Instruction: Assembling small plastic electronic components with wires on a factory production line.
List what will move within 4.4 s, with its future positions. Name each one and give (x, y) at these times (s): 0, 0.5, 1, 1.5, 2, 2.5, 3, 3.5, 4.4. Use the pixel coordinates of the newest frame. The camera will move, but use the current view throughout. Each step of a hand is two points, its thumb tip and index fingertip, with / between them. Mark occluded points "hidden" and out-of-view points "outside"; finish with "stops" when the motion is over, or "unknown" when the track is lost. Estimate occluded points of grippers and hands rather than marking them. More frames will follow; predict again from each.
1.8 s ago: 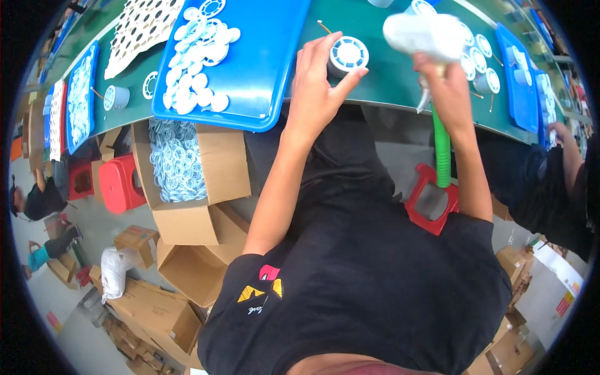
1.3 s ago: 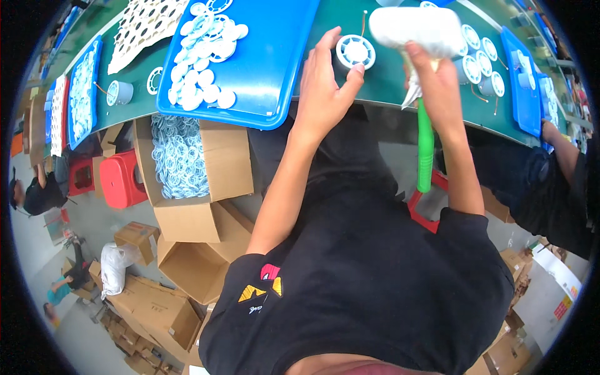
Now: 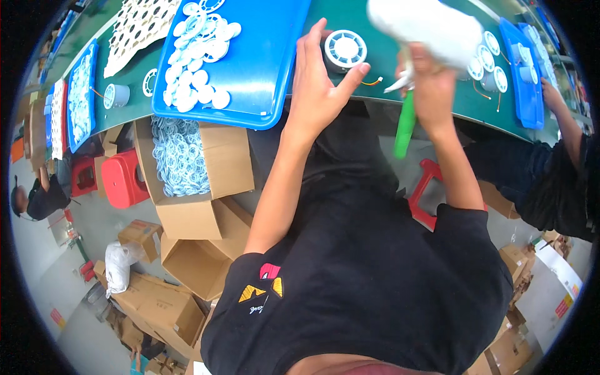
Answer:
cloth-wrapped mallet with green handle: (420, 56) (427, 48) (421, 40) (377, 66) (432, 51) (437, 56) stops
light blue cylindrical unit with wire: (345, 51) (347, 51) (346, 42) (400, 38) (445, 30) stops
light blue cylindrical unit with wire: outside outside outside outside outside outside (349, 58) (348, 64) (346, 63)
small white plastic disc: hidden hidden outside outside outside outside outside outside (346, 56)
left hand: (358, 67)/(321, 24) (351, 65)/(321, 25) (352, 61)/(318, 24) (298, 43)/(302, 25) (339, 53)/(330, 37) (361, 70)/(320, 25) (359, 76)/(322, 25) (362, 81)/(340, 42) (363, 75)/(337, 38)
right hand: (402, 41)/(394, 55) (409, 27)/(401, 48) (379, 31)/(388, 18) (368, 80)/(378, 52) (420, 58)/(437, 40) (360, 4)/outside (346, 40)/(356, 35) outside (353, 51)/(345, 44)

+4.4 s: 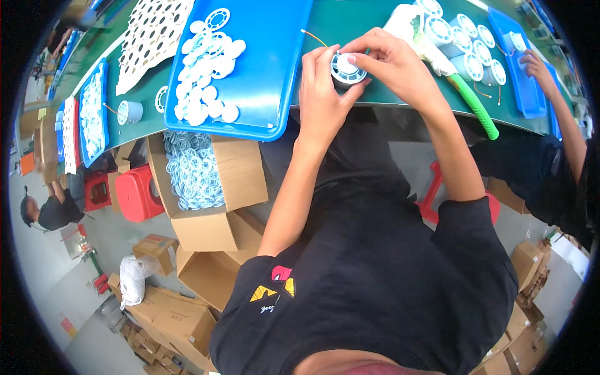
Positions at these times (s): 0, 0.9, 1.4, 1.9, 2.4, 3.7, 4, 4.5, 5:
cloth-wrapped mallet with green handle: (429, 54) (429, 54) (429, 54) (429, 54) (429, 54) (435, 51) (433, 54) (431, 65) (438, 68)
light blue slotted plastic ring: (217, 19) outside (349, 29) (348, 65) (349, 64) (349, 64) (354, 62) (350, 56) (349, 58)
left hand: (365, 81)/(337, 47) (366, 84)/(336, 49) (362, 84)/(332, 46) (355, 87)/(330, 47) (355, 83)/(330, 45) (361, 82)/(336, 45) (366, 83)/(335, 43) (363, 75)/(325, 37) (360, 72)/(323, 36)
right hand: (353, 59)/(346, 53) outside (350, 31)/(341, 12) (344, 84)/(345, 44) (341, 81)/(350, 48) (409, 44)/(413, 40) (403, 49)/(406, 48) (410, 54)/(409, 58) (414, 57)/(413, 59)

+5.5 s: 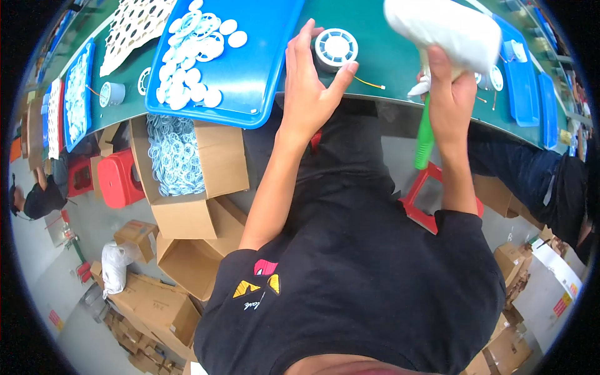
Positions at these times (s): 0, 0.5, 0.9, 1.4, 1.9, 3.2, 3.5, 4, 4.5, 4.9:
cloth-wrapped mallet with green handle: (437, 62) (438, 46) (404, 36) (425, 28) (410, 29) (413, 52) stops
light blue cylindrical unit with wire: (336, 50) (337, 49) (341, 48) (343, 44) (346, 45) (467, 69) stops
light blue cylindrical unit with wire: outside outside outside outside outside outside (318, 17) (340, 52) (345, 60) (344, 77)
small white plastic disc: (336, 47) (337, 46) (341, 45) (342, 41) (346, 42) (472, 69) stops
light blue slotted plastic ring: (336, 47) (337, 46) (341, 45) (342, 41) (346, 42) (472, 69) stops
left hand: (353, 65)/(310, 23) (353, 65)/(310, 22) (350, 65)/(311, 22) (349, 64)/(313, 22) (353, 60)/(318, 24) (339, 53)/(308, 24) (342, 52)/(298, 19) (358, 66)/(321, 34) (364, 70)/(334, 33) (364, 81)/(339, 40)
right hand: (406, 51)/(408, 49) (411, 34)/(414, 34) (391, 34)/(404, 29) (405, 0)/(401, 10) (381, 37)/(397, 22) outside (344, 30)/(327, 16) (356, 23)/(349, 15) (293, 6)/outside (253, 29)/(243, 16)

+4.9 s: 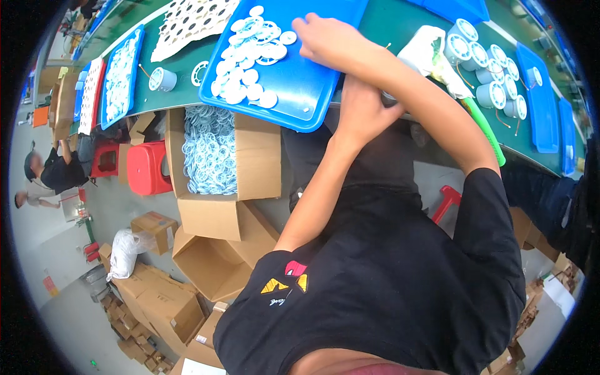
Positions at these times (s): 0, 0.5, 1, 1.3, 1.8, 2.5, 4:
light blue cylindrical unit with wire: (390, 95) (385, 78) (393, 77) (387, 88) (390, 75) (384, 73) (385, 72)
small white plastic disc: (302, 47) (389, 71) (392, 73) (391, 72) stops
light blue slotted plastic ring: hidden hidden hidden (258, 28) (393, 10) (381, 18) (386, 70)
left hand: (406, 101)/(386, 62) (400, 97)/(380, 56) (401, 96)/(383, 59) (401, 96)/(384, 58) (400, 92)/(380, 60) (396, 91)/(375, 54) (392, 92)/(364, 52)
right hand: (308, 41)/(300, 28) (397, 66)/(390, 60) (289, 29)/(282, 10) (255, 38)/(251, 25) (404, 20)/(393, 12) (379, 24)/(395, 17) (387, 85)/(387, 53)

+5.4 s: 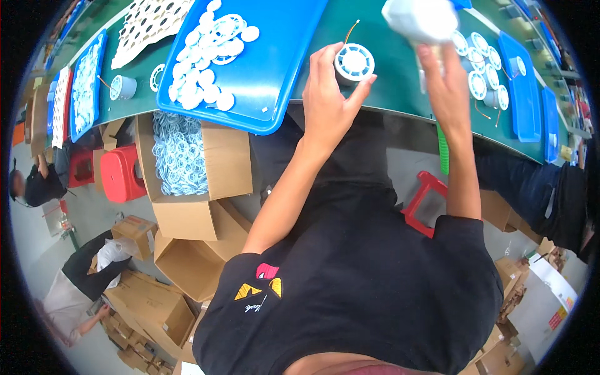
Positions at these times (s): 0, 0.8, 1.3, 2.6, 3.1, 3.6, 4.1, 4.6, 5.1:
cloth-wrapped mallet with green handle: (428, 49) (428, 79) (418, 95) (409, 77) (434, 78) (385, 41) (399, 61) stops
light blue cylindrical unit with wire: (354, 64) (358, 61) (359, 59) (356, 64) (357, 64) (354, 65) (367, 64) (453, 66) (454, 65)
small white plastic disc: (354, 61) (359, 58) (360, 58) (357, 61) (358, 61) (355, 63) (368, 63) (454, 64) (456, 65)
light blue slotted plastic ring: (354, 61) (359, 58) (360, 58) (357, 61) (358, 61) (355, 63) (368, 63) (454, 64) (456, 65)
left hand: (371, 79)/(339, 45) (371, 79)/(339, 38) (367, 77)/(340, 40) (373, 83)/(337, 41) (367, 82)/(332, 41) (359, 83)/(332, 43) (342, 86)/(343, 49) (332, 79)/(341, 49) (453, 68)/(456, 28)
right hand: (416, 52)/(424, 40) (414, 78)/(419, 76) (409, 96)/(419, 93) (391, 79)/(405, 67) (408, 68)/(410, 62) (369, 50)/(389, 38) (358, 79)/(374, 42) (444, 75)/(464, 53) (438, 66)/(464, 45)

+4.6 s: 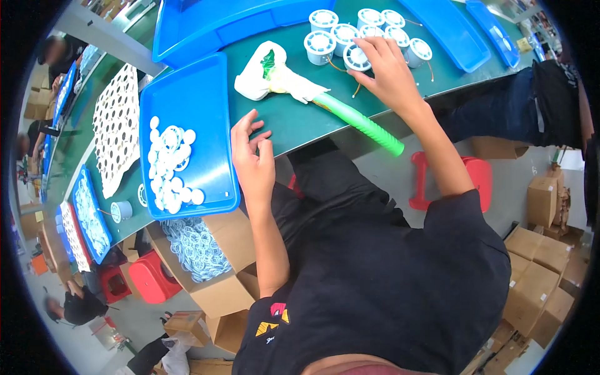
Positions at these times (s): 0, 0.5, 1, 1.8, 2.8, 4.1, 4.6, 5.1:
light blue cylindrical unit with wire: (320, 46) (323, 45) (334, 39) (341, 42) (340, 43) (326, 33) stops
light blue cylindrical unit with wire: hidden hidden hidden hidden hidden hidden (386, 41) (398, 36)
light blue cylindrical unit with wire: (357, 58) (360, 55) (364, 60) (370, 55) (366, 46) (360, 35) (364, 56) (371, 53)
small white plastic disc: (357, 56) (361, 55) (365, 60) (370, 54) (366, 46) (361, 34) (364, 54) (372, 50)
light blue slotted plastic ring: (357, 56) (361, 55) (365, 60) (370, 54) (366, 46) (361, 34) (364, 54) (372, 50)
left hand: (264, 138)/(257, 111) (352, 64)/(332, 27) (347, 48)/(336, 23) (352, 54)/(338, 27) (346, 58)/(338, 30) (340, 45)/(321, 21) stops
right hand: (356, 72)/(358, 41) (348, 67)/(357, 32) (352, 74)/(363, 33) (360, 69)/(358, 27) (358, 61)/(366, 27) (353, 50)/(365, 23) (357, 73)/(368, 42) (363, 67)/(378, 34)

